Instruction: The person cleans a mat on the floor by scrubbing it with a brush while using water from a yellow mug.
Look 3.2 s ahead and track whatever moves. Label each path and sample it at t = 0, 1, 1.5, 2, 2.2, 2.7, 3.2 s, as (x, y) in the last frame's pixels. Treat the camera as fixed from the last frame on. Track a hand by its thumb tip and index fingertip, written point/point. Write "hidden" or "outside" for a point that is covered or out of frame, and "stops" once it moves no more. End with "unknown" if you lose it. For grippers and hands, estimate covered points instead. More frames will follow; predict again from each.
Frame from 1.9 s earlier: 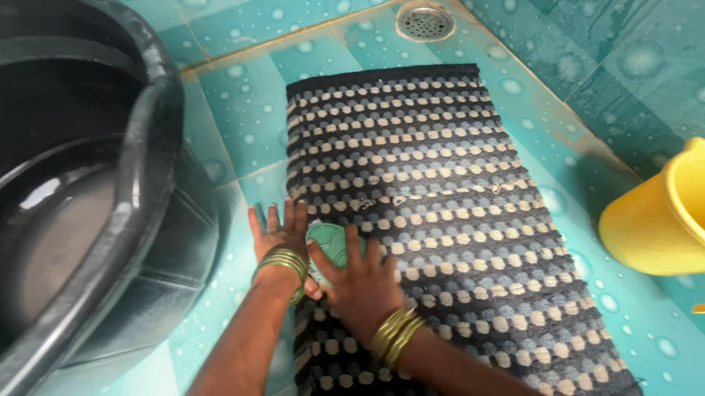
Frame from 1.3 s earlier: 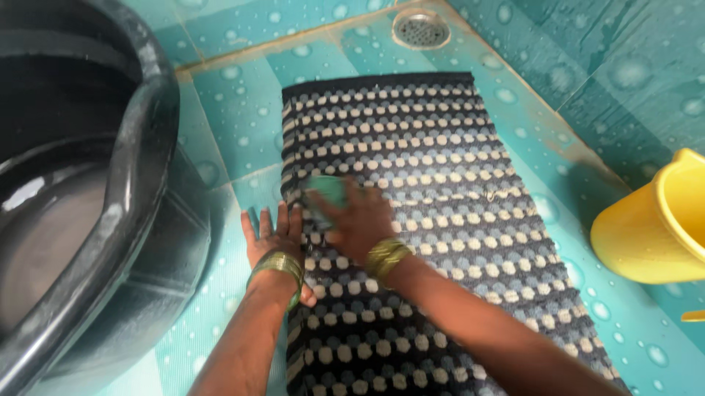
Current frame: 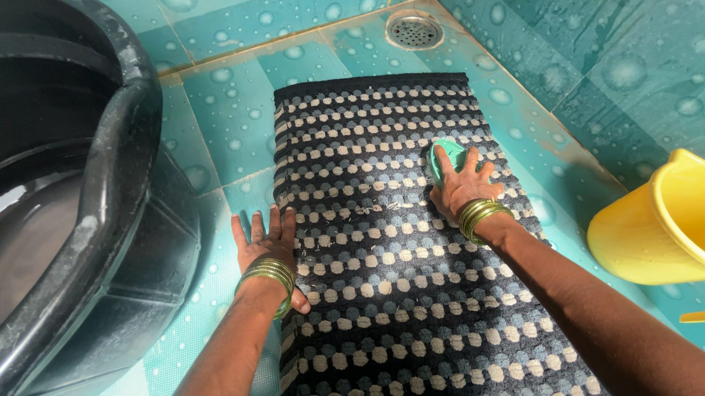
green scrub brush: (447, 163) (461, 171) (331, 224) (308, 233) (434, 188) (331, 244) (330, 277)
left hand: (311, 321)/(290, 210) (311, 319)/(292, 212) (313, 312)/(280, 217) stops
right hand: (434, 191)/(435, 147) (445, 203)/(448, 164) (352, 261)/(353, 224) (325, 270)/(311, 231) (422, 219)/(457, 197) (345, 279)/(346, 233) (356, 292)/(340, 251)

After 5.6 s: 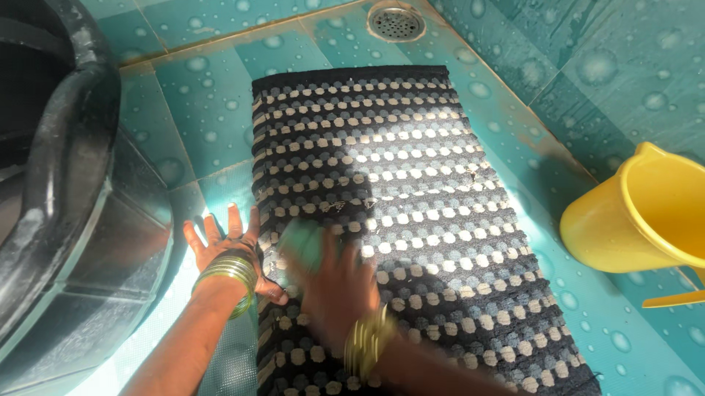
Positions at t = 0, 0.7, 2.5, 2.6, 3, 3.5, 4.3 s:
green scrub brush: (303, 247) (304, 211) (302, 271) (389, 231) (465, 172) (491, 184) (529, 212)
left hand: (282, 308)/(253, 209) (282, 309)/(253, 209) (288, 310)/(257, 212) (287, 313)/(256, 213) (305, 249)/(261, 230) (283, 226)/(261, 226) (281, 237)/(258, 240)
right hand: (339, 292)/(317, 260) (309, 234)/(305, 190) (323, 275)/(290, 241) (392, 261)/(404, 235) (451, 201)/(460, 155) (475, 188)/(505, 168) (543, 192)/(527, 211)

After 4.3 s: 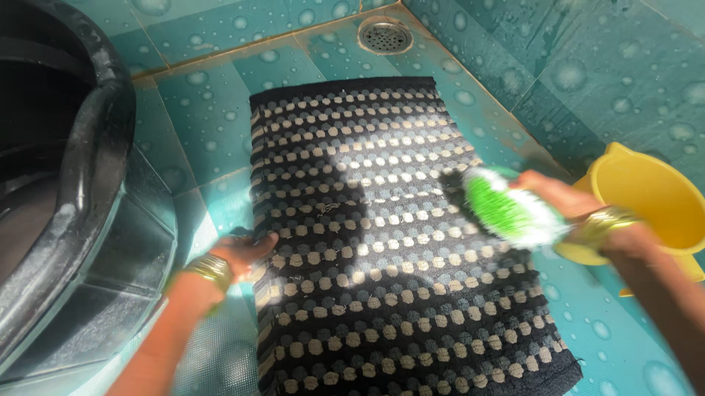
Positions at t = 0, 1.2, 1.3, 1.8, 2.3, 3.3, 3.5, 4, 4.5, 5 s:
green scrub brush: (511, 207) (563, 289) (564, 287) (437, 180) (590, 93) (600, 222) (628, 167) (360, 189) (280, 207) (450, 154)
black dotted woven mat: (383, 225) (381, 266) (380, 268) (383, 248) stops
left hand: (277, 239)/(254, 245) (266, 324)/(250, 305) (264, 312)/(248, 294) (353, 241)/(321, 204) (513, 183)/(484, 168) (551, 236)/(515, 190) (497, 228)/(460, 208) (285, 293)/(281, 240) (269, 284)/(278, 242) (279, 291)/(274, 238)
right hand: (523, 187)/(510, 207) (546, 268)/(536, 271) (546, 265)/(536, 261) (434, 215)/(426, 174) (568, 145)/(597, 103) (587, 239)/(576, 196) (593, 198)/(602, 144) (365, 225)/(356, 197) (298, 223)/(304, 184) (432, 182)/(443, 145)

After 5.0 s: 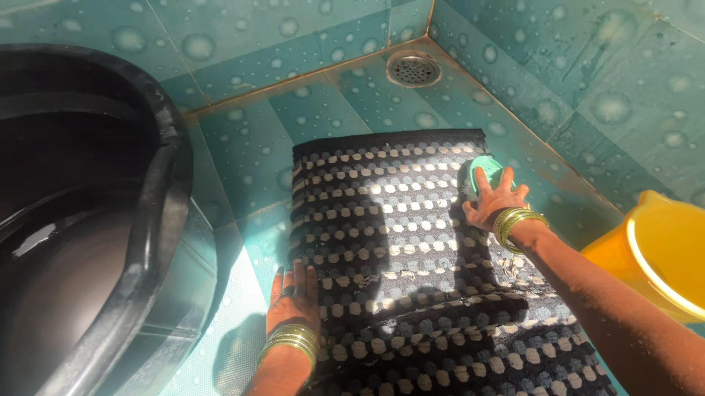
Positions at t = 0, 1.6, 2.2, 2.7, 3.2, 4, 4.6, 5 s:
green scrub brush: (485, 178) (352, 209) (370, 192) (428, 181) (483, 176) (304, 237) (296, 222) (384, 172)
left hand: (313, 318)/(308, 264) (311, 326)/(309, 252) (316, 332)/(311, 255) (316, 331)/(308, 254) (320, 333)/(310, 257) (318, 327)/(309, 262) (306, 316)/(303, 262) (306, 323)/(307, 258)
right hand: (465, 206)/(477, 168) (356, 258)/(339, 228) (371, 230)/(354, 187) (422, 234)/(406, 194) (455, 202)/(456, 160) (318, 268)/(286, 243) (320, 232)/(296, 211) (375, 209)/(364, 168)

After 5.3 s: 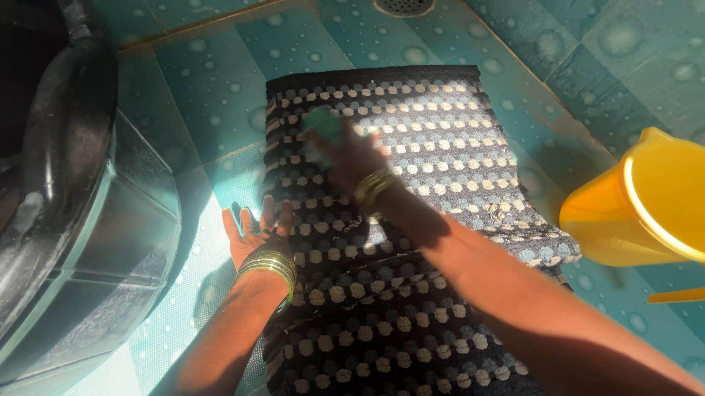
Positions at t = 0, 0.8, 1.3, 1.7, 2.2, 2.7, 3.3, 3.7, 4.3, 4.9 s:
green scrub brush: (324, 130) (490, 111) (433, 113) (306, 175) (474, 124) (473, 124) (422, 142) (405, 126) (427, 103) (411, 96)
black dotted woven mat: (402, 229) (402, 229) (402, 229) (402, 229) (402, 229) (402, 236) (404, 260) (399, 263) stops
left hand: (279, 269)/(285, 205) (296, 287)/(288, 203) (295, 271)/(283, 209) (304, 273)/(284, 213) (289, 235)/(268, 201) (287, 209)/(268, 206) (286, 263)/(267, 245) (326, 289)/(262, 215) (314, 297)/(251, 214) (321, 297)/(255, 211)
right hand: (336, 166)/(306, 128) (458, 145)/(464, 97) (420, 152)/(415, 106) (333, 204)/(300, 170) (456, 166)/(461, 114) (460, 166)/(459, 112) (411, 184)/(394, 135) (411, 166)/(387, 124) (422, 135)/(403, 93) (392, 141)/(382, 96)

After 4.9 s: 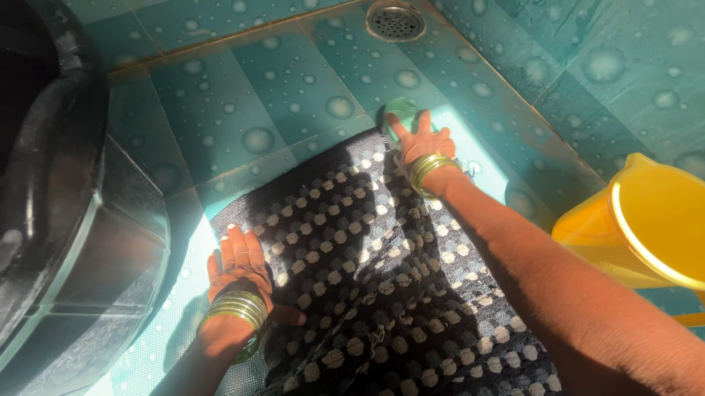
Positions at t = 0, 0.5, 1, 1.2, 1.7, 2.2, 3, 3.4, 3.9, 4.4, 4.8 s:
green scrub brush: (403, 121) (460, 148) (346, 154) (408, 127) (472, 136) (395, 151) (351, 157) (412, 138) (399, 141) (360, 163) (302, 197)
left hand: (308, 322)/(244, 233) (298, 322)/(238, 229) (300, 318)/(245, 231) (297, 310)/(243, 229) (297, 321)/(241, 230) (291, 320)/(239, 227) (294, 320)/(241, 222) (294, 322)/(241, 221) (297, 318)/(241, 222) (294, 317)/(241, 218) (294, 319)/(244, 218)
right hand: (384, 164)/(375, 120) (449, 190)/(453, 151) (360, 194)/(329, 158) (390, 165)/(385, 119) (451, 165)/(452, 125) (392, 183)/(387, 148) (358, 199)/(336, 154) (395, 168)/(393, 126) (389, 174)/(380, 135) (363, 199)/(344, 157) (323, 230)/(291, 194)

